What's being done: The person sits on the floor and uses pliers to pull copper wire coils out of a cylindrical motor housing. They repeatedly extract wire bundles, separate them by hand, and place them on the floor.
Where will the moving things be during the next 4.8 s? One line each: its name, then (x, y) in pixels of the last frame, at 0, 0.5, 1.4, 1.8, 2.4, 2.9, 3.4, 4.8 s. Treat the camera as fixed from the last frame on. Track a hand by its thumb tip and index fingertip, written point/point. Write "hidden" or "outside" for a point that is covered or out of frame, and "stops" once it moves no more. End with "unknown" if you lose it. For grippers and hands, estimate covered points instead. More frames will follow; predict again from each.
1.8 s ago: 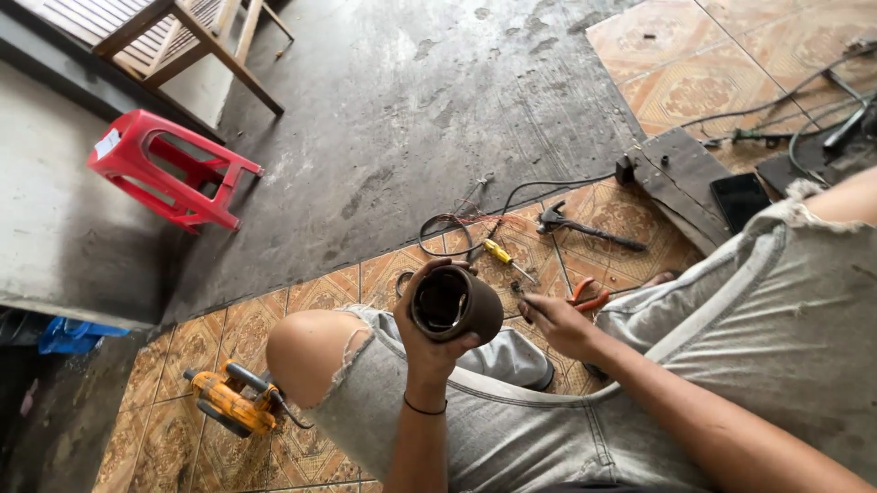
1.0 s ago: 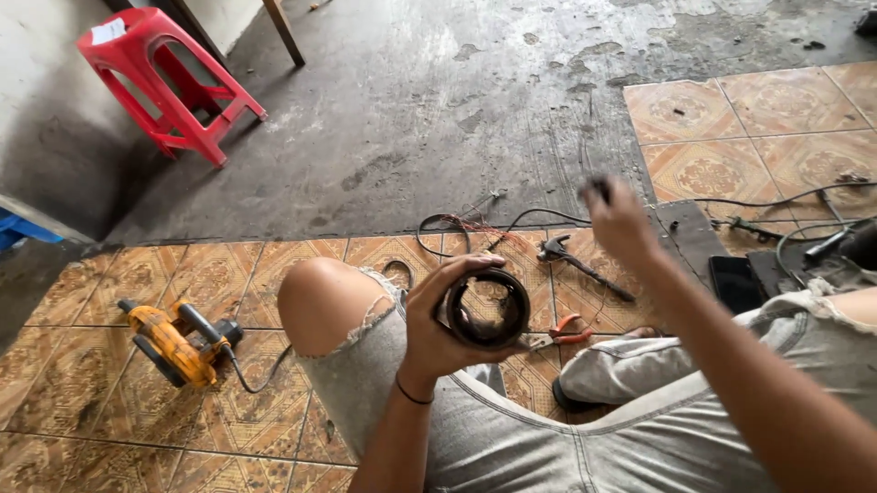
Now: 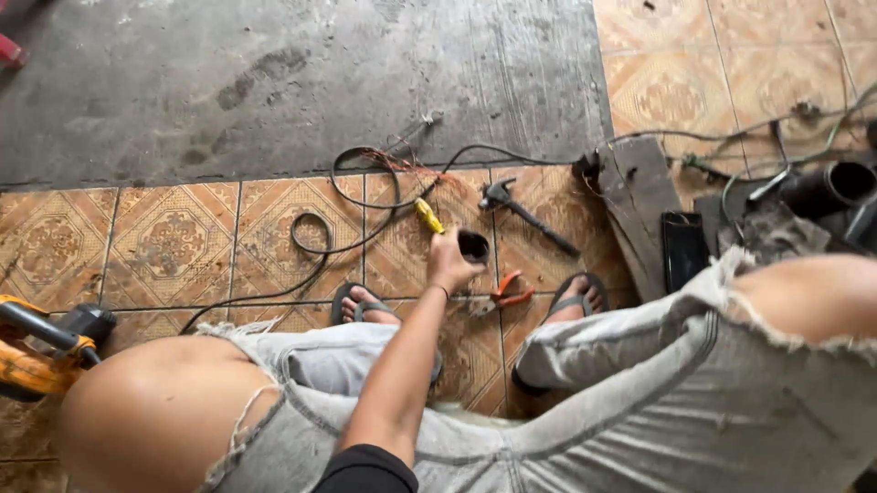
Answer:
left hand: (485, 273)/(460, 235) (462, 125)/(450, 110) outside outside outside outside outside outside

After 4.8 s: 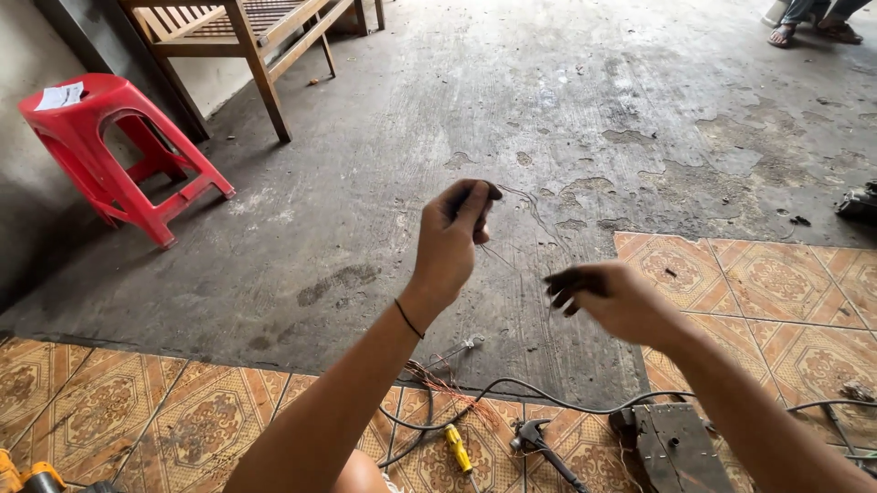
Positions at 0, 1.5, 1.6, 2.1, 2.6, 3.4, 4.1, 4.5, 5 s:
dark copper wire strands: (521, 226) (538, 260) (534, 261) (527, 281) (513, 284) (629, 211) (678, 228) (549, 304) (533, 318)
left hand: (483, 187)/(499, 200) (532, 213)/(525, 203) (550, 235)/(541, 223) (534, 221)/(520, 225) (497, 207)/(486, 232) (587, 298)/(603, 290) (548, 289)/(518, 320) (506, 308)/(511, 305) (496, 313)/(496, 293)
right hand: (574, 291)/(548, 288) (534, 286)/(531, 316) (530, 288)/(525, 317) (536, 291)/(543, 319) (536, 306)/(551, 335) (627, 221)/(609, 243) (688, 194)/(674, 215) (595, 283)/(584, 283) (585, 331)/(587, 346)

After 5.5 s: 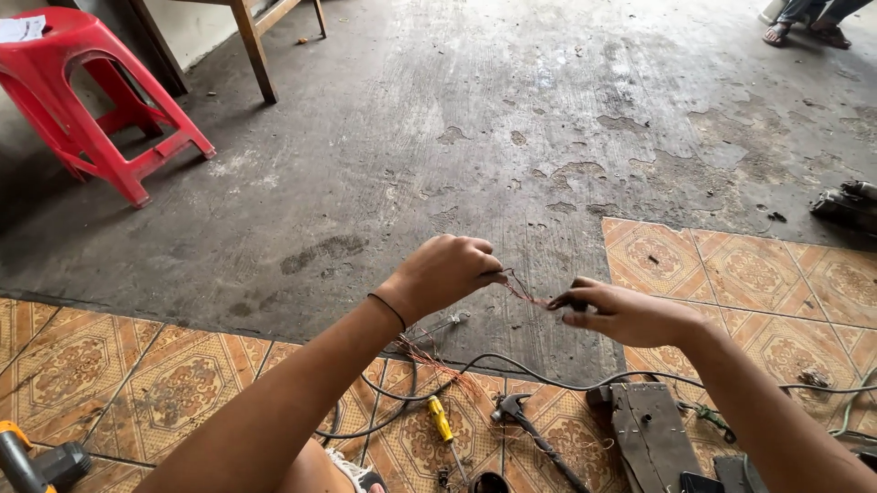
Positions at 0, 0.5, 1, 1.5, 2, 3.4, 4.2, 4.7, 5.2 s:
dark copper wire strands: (528, 294) (529, 279) (544, 277) (565, 236) (554, 255) (564, 239) (674, 216) (701, 210) (625, 251)
left hand: (502, 279)/(490, 277) (526, 284)/(525, 257) (487, 319)/(505, 318) (504, 293)/(515, 289) (462, 252)/(442, 274) (556, 271)/(550, 282) (532, 305)/(543, 302) (524, 294)/(544, 299) (496, 291)/(503, 298)
right hand: (564, 321)/(560, 313) (542, 296)/(536, 309) (587, 289)/(589, 302) (641, 232)/(648, 252) (650, 272)/(653, 281) (559, 227)/(548, 253) (702, 190)/(672, 215) (746, 177)/(714, 203) (607, 240)/(602, 275)

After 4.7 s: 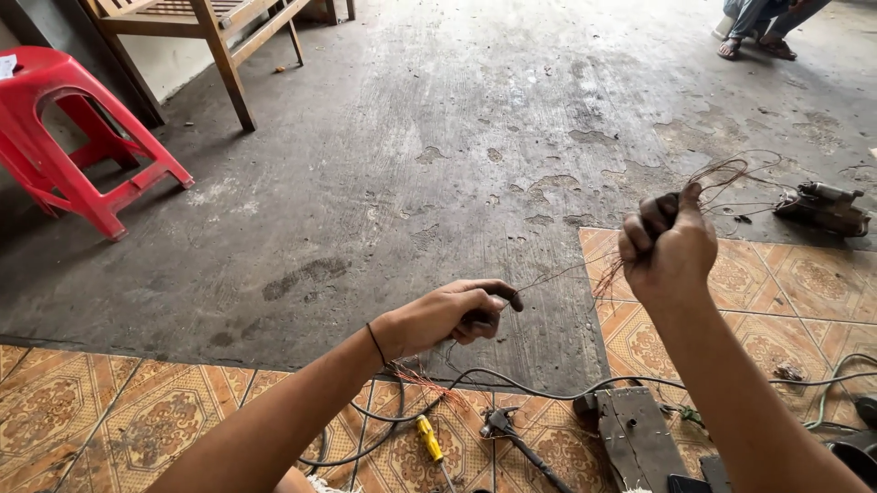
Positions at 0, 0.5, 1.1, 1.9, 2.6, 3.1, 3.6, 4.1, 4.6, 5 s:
dark copper wire strands: (658, 219) (594, 261) (541, 261) (612, 232) (530, 265) (546, 273) (619, 234) (627, 252) (559, 278) (523, 305)
left hand: (500, 307)/(519, 311) (473, 306)/(481, 313) (438, 226)/(479, 274) (432, 284)/(420, 296) (494, 259)/(518, 273) (533, 294)/(516, 242) (572, 334)/(533, 306) (546, 329)/(545, 343) (505, 324)/(510, 333) (511, 310)/(508, 316)
right hand: (696, 186)/(670, 211) (576, 251)/(574, 285) (536, 258)/(537, 285) (598, 219)/(586, 247) (519, 256)/(513, 268) (542, 245)/(534, 242) (625, 210)/(608, 215) (637, 207)/(627, 219) (557, 277)/(562, 294) (509, 333)/(520, 331)

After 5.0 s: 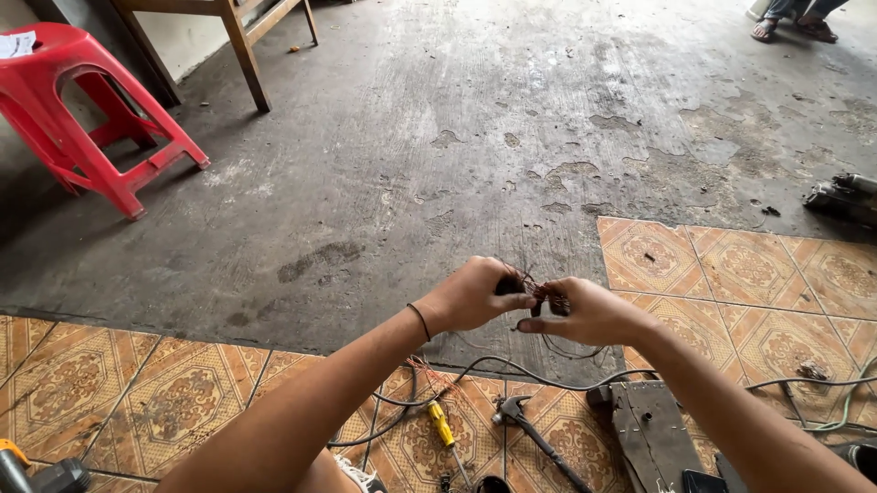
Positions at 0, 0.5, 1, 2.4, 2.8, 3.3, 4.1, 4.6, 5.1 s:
dark copper wire strands: (540, 294) (557, 277) (520, 257) (597, 238) (552, 244) (542, 242) (530, 246) (543, 242) (554, 236)
left hand: (528, 299)/(524, 305) (500, 286)/(501, 296) (496, 228)/(507, 230) (538, 264)/(550, 252) (524, 240)/(530, 265) (521, 235)/(513, 250) (514, 231)/(510, 232) (520, 229)/(521, 224) (533, 232)/(525, 221)
right hand: (525, 323)/(536, 321) (553, 288)/(573, 327) (520, 272)/(516, 287) (583, 221)/(570, 242) (541, 239)/(541, 270) (531, 243)/(542, 275) (528, 259)/(535, 286) (538, 258)/(549, 278) (548, 243)/(546, 254)

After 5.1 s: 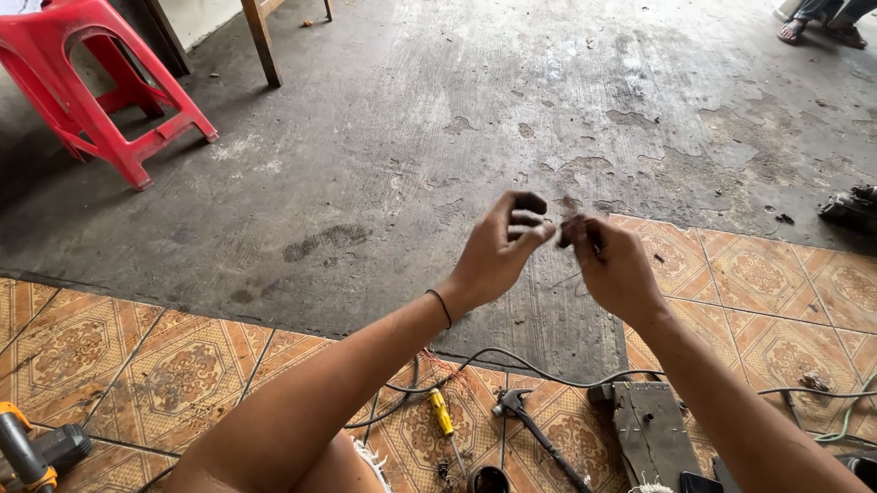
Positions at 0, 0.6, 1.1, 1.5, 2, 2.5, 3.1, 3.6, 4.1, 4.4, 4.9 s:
dark copper wire strands: (575, 233) (592, 237) (565, 247) (571, 237) (557, 235) (555, 253) (449, 327) (448, 327) (447, 326) (522, 279) (560, 310)
bright copper wire bundle: (447, 367) (447, 367) (447, 367) (447, 367) (447, 367) (447, 367) (447, 367) (351, 299) (387, 275) (480, 258) (524, 276)
left hand: (557, 227)/(547, 216) (542, 243)/(526, 270) (532, 238)/(523, 240) (514, 233)/(516, 237) (536, 236)/(544, 238) (538, 236)/(520, 234) (415, 250)/(383, 218) (413, 276)/(391, 244) (417, 275)/(395, 237) (429, 276)/(408, 234) (437, 291)/(422, 248)
right hand: (569, 240)/(565, 251) (588, 237)/(579, 243) (549, 260)/(559, 277) (558, 242)/(562, 263) (550, 242)/(542, 243) (531, 250)/(523, 240) (452, 334)/(452, 335) (412, 362)/(438, 341) (448, 337)/(450, 334) (511, 276)/(513, 282) (561, 313)/(561, 302)

